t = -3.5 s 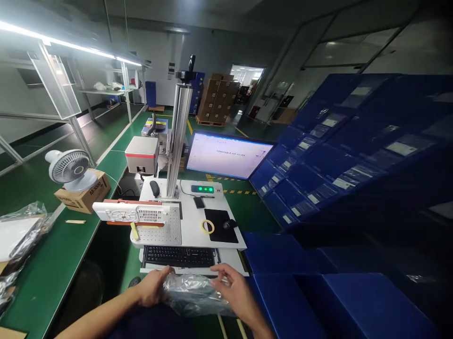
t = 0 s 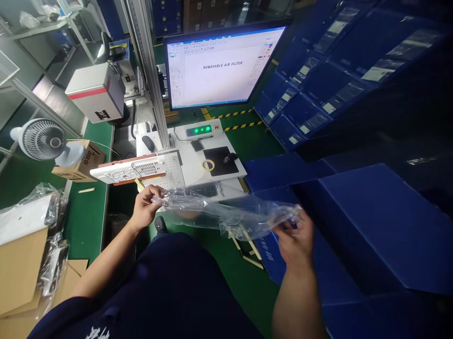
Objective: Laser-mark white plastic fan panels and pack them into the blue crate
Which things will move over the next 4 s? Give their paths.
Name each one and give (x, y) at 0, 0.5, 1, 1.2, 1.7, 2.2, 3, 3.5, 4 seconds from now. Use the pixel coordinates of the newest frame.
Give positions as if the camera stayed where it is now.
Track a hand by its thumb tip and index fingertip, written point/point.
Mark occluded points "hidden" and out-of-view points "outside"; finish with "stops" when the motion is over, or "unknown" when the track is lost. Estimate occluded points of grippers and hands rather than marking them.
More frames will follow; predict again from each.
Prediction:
clear plastic bag: (228, 212) (219, 202) (224, 197) (216, 198) (211, 202) (179, 247) (197, 229) (229, 232) (169, 245)
left hand: (165, 200)/(158, 200) (151, 198)/(140, 200) (149, 203)/(135, 208) (146, 206)/(130, 210) (138, 207)/(124, 213) (136, 251)/(124, 248) (141, 229)/(141, 213) (151, 227)/(148, 220) (102, 269)/(104, 264)

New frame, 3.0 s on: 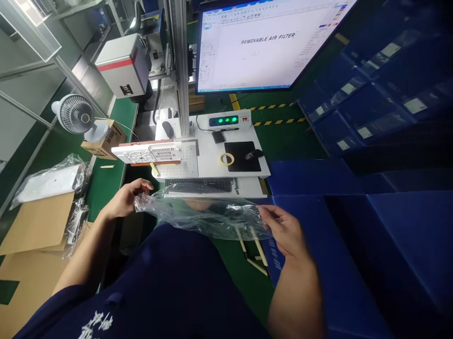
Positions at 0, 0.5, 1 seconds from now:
clear plastic bag: (204, 216) (237, 225) (173, 224)
left hand: (150, 204)/(152, 190) (160, 205)/(158, 199) (114, 230)/(115, 227)
right hand: (257, 208)/(256, 209) (302, 215)/(312, 225) (227, 214)/(233, 213)

